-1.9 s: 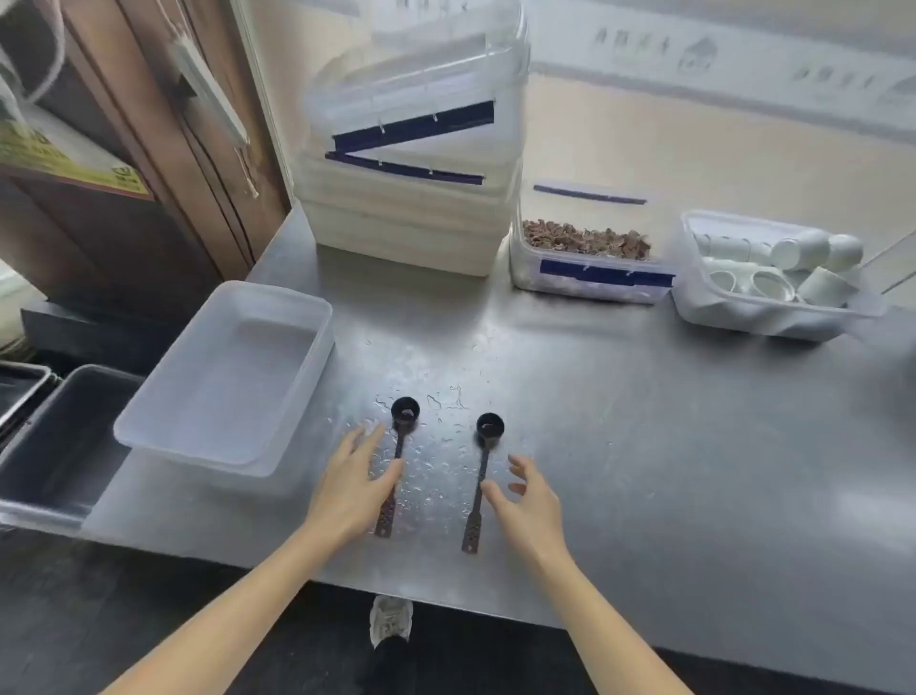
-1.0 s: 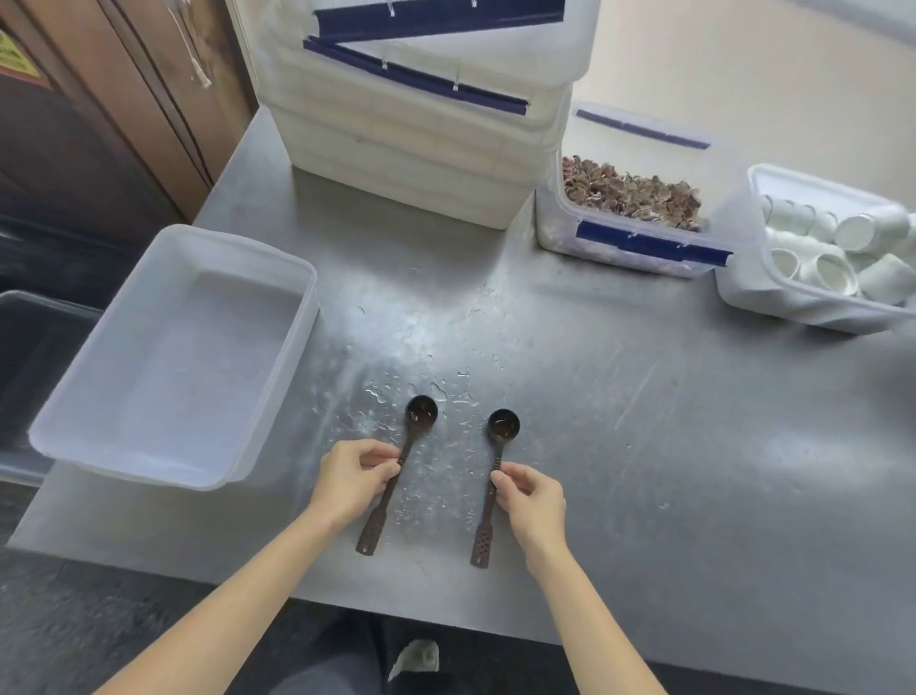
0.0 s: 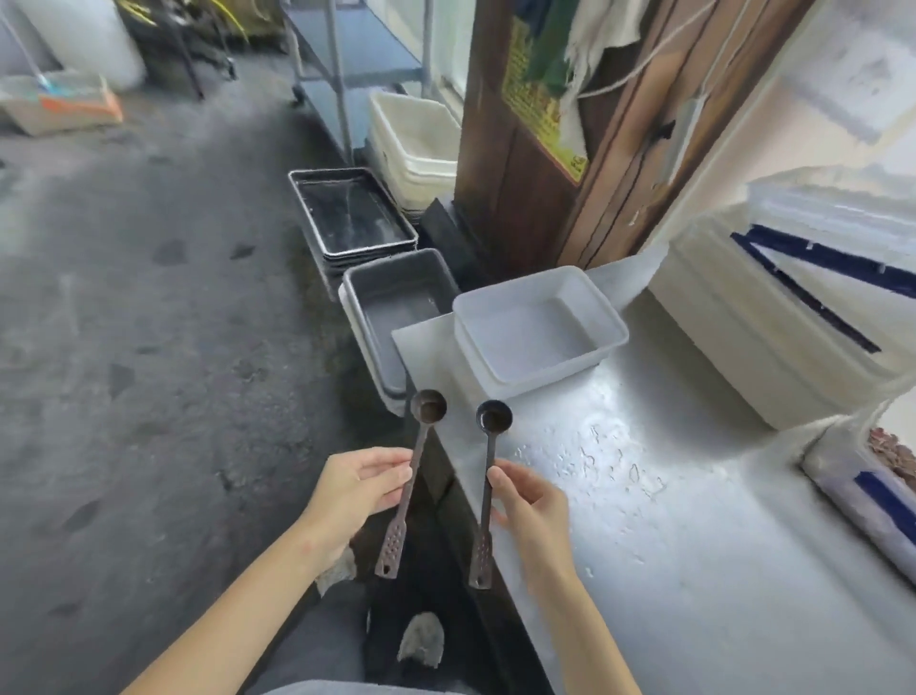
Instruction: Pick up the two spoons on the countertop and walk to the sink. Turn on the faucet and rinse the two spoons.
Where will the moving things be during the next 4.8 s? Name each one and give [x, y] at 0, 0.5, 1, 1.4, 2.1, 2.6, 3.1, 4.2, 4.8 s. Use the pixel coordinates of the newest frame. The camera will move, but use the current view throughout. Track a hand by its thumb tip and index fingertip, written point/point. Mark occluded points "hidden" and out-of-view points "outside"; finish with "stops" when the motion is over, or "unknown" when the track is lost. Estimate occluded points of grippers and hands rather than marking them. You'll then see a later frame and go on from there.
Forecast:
dark brown long-handled measuring spoon: [412, 476] [92, 538] outside outside outside outside outside outside outside
dark brown long-handled measuring spoon: [488, 487] [183, 491] outside outside outside outside outside outside outside
left hand: [407, 471]/[415, 456] [68, 547]/[65, 524] outside outside outside outside outside outside unknown
right hand: [489, 470]/[480, 464] [163, 471]/[150, 471] outside outside outside outside outside outside unknown

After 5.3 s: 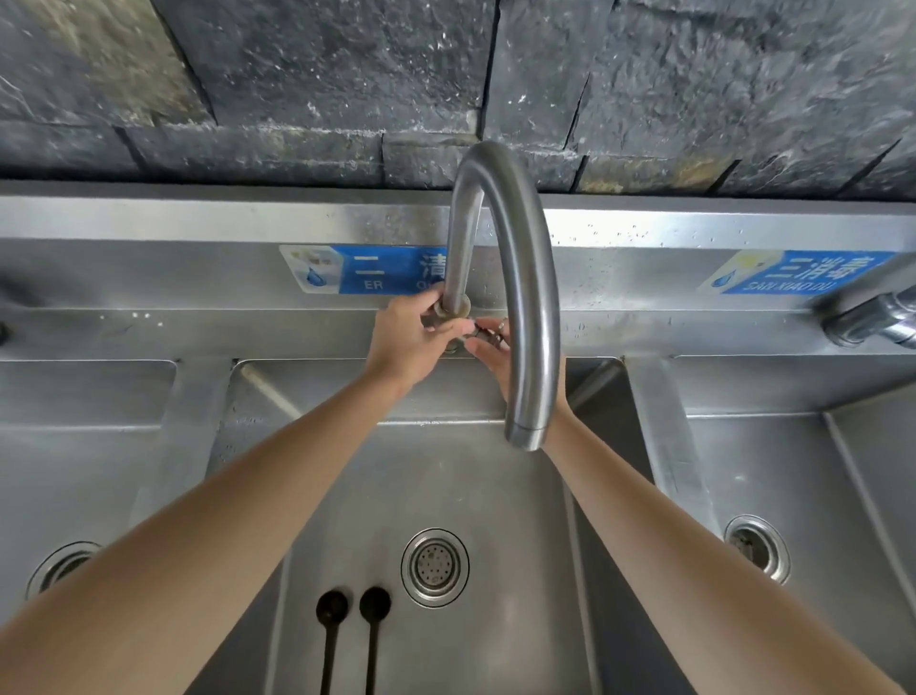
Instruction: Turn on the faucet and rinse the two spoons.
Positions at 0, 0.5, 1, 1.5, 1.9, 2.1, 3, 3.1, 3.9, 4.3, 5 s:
dark brown long-handled measuring spoon: [372, 655] [372, 655] [372, 655] [372, 655] [372, 655] [372, 655] [379, 665] [386, 664] [452, 672] [444, 659] [424, 623]
left hand: [466, 331]/[467, 320] [466, 329]/[463, 328] [474, 328]/[462, 305] [457, 325]/[458, 328] [455, 405]/[420, 345] [424, 508]/[400, 453] [371, 685]/[374, 676] [376, 684]/[378, 675] outside outside outside/[329, 675]
right hand: [468, 341]/[470, 324] [473, 341]/[479, 330] [470, 345]/[482, 344] [474, 342]/[477, 331] [476, 428]/[493, 393] [453, 510]/[459, 478] [375, 647]/[386, 635] [386, 646]/[395, 635] [466, 647]/[472, 637] [505, 618]/[500, 582] [504, 607]/[494, 571]

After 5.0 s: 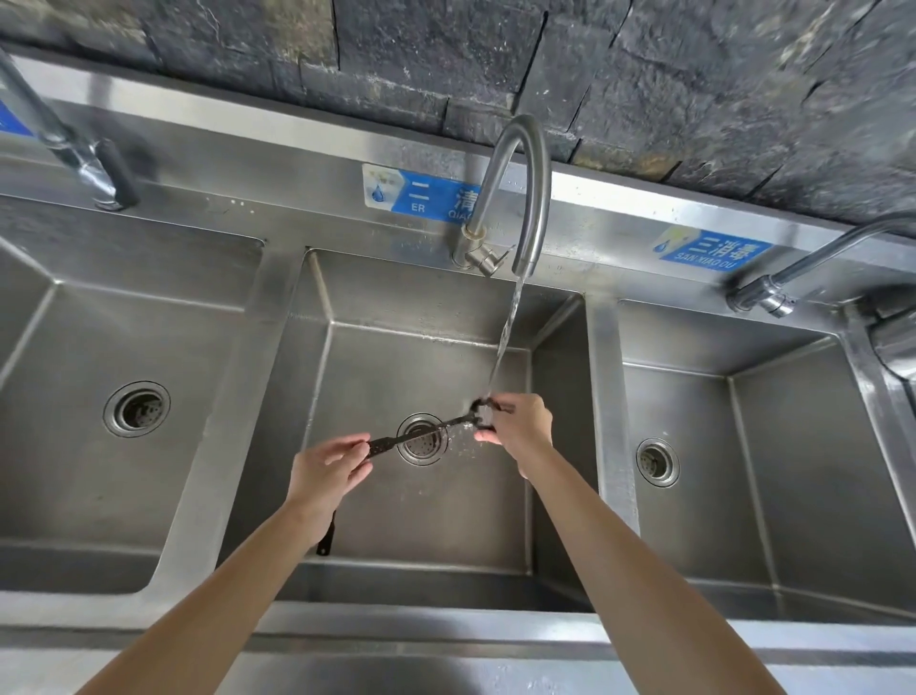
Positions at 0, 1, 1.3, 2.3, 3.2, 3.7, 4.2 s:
dark brown long-handled measuring spoon: [428, 430] [418, 409] [419, 411] [469, 393] [549, 382] [529, 387] [528, 391]
left hand: [367, 450]/[371, 438] [354, 429]/[354, 420] [355, 430]/[355, 419] [404, 417]/[405, 402] [480, 395]/[475, 388] [460, 386]/[458, 380] [467, 405]/[467, 382]
right hand: [483, 422]/[479, 401] [468, 397]/[464, 385] [467, 405]/[466, 394] [524, 388]/[523, 361] [611, 385]/[607, 361] [596, 385]/[589, 378] [589, 407]/[589, 384]

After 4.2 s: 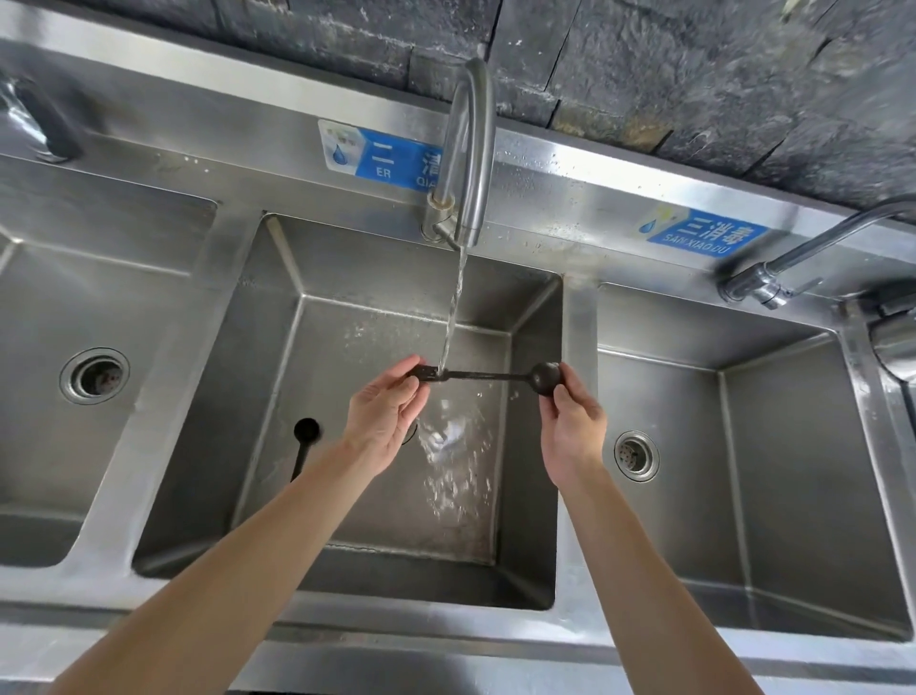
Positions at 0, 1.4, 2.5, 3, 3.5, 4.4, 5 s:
dark brown long-handled measuring spoon: [298, 467] [298, 467] [298, 467] [298, 467] [298, 467] [298, 467] [215, 411]
dark brown long-handled measuring spoon: [487, 375] [399, 390] [445, 476] [453, 494] stops
left hand: [419, 387]/[421, 363] [329, 405]/[336, 380] [395, 512]/[405, 506] [409, 532]/[408, 524] [415, 534]/[421, 529] [287, 480]/[282, 469] [293, 487]/[295, 485]
right hand: [552, 396]/[555, 371] [468, 407]/[473, 383] [490, 460]/[491, 447] [487, 478]/[488, 465] [486, 477]/[490, 470] [354, 471]/[365, 466] [303, 476]/[303, 475]

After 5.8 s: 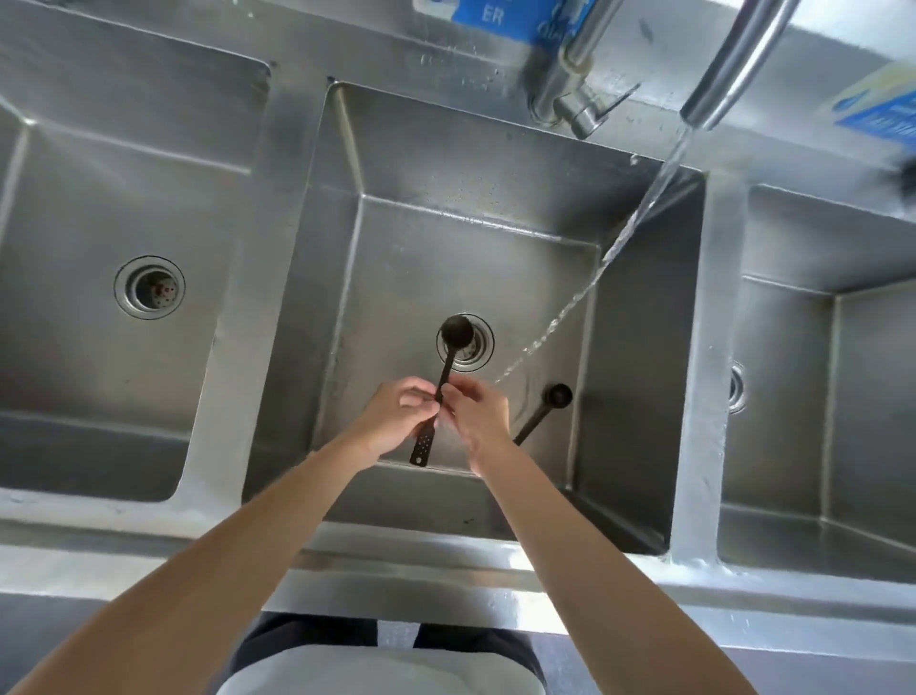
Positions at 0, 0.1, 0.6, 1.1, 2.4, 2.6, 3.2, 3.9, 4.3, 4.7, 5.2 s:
dark brown long-handled measuring spoon: [441, 387] [457, 392] [494, 392] [488, 382] [480, 358] [475, 357] [524, 332] [617, 333] [609, 332] [559, 335] [490, 338]
left hand: [437, 407]/[438, 397] [452, 412]/[453, 402] [485, 415]/[490, 403] [461, 403]/[465, 391] [416, 375]/[417, 363] [412, 378]/[413, 363] [453, 353]/[451, 335] [540, 346]/[539, 333] [537, 323]/[537, 317] [494, 344]/[497, 318] [430, 361]/[429, 331]
right hand: [446, 392]/[444, 382] [460, 397]/[459, 389] [543, 354]/[549, 336] [533, 355]/[534, 342] [551, 343]/[545, 335] [543, 343]/[538, 335] [607, 327]/[601, 307] [716, 332]/[710, 313] [701, 331]/[689, 321] [626, 352]/[631, 332] [562, 345]/[562, 327]

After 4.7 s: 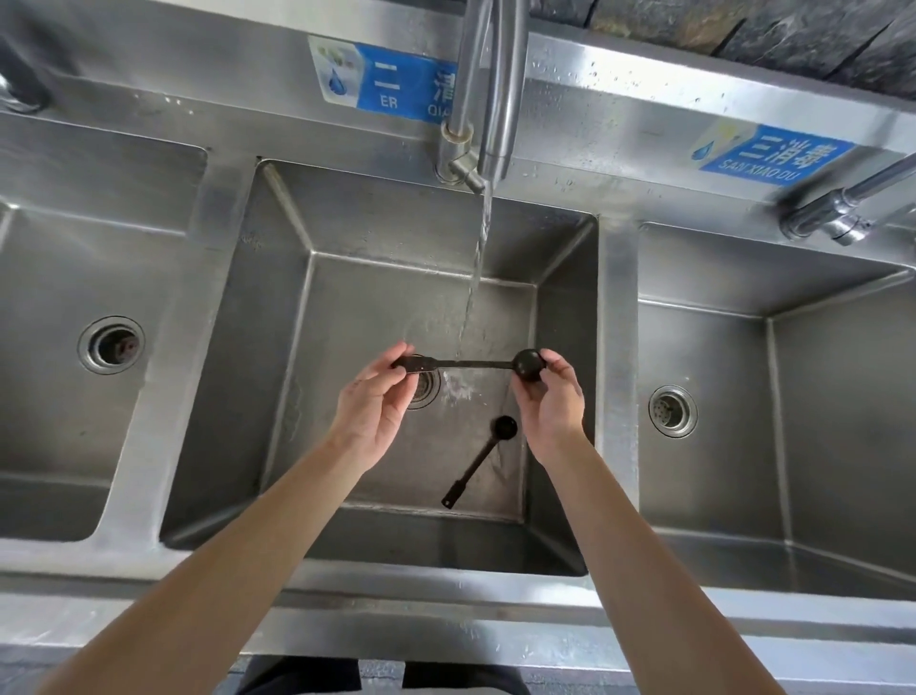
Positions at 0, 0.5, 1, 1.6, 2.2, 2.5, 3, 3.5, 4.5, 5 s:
dark brown long-handled measuring spoon: [469, 364] [407, 370] [406, 414] [419, 433] [412, 437] [424, 432] [420, 430] [396, 430] [396, 429] [397, 439]
dark brown long-handled measuring spoon: [479, 460] [479, 460] [479, 460] [479, 460] [481, 460] [486, 444] [483, 438] [458, 427] [480, 419] [510, 461]
left hand: [405, 375]/[409, 350] [347, 394]/[348, 367] [350, 434]/[354, 430] [364, 483]/[376, 466] [377, 487]/[378, 469] [390, 488]/[391, 470] [393, 492]/[395, 475] [369, 499]/[376, 483] [363, 494]/[370, 474] [344, 472]/[361, 449]
right hand: [535, 377]/[537, 358] [477, 374]/[473, 357] [475, 413]/[473, 399] [475, 428]/[470, 431] [474, 471]/[474, 467] [482, 446]/[474, 449] [477, 443]/[470, 454] [456, 435]/[452, 454] [493, 443]/[491, 439] [515, 474]/[514, 482]

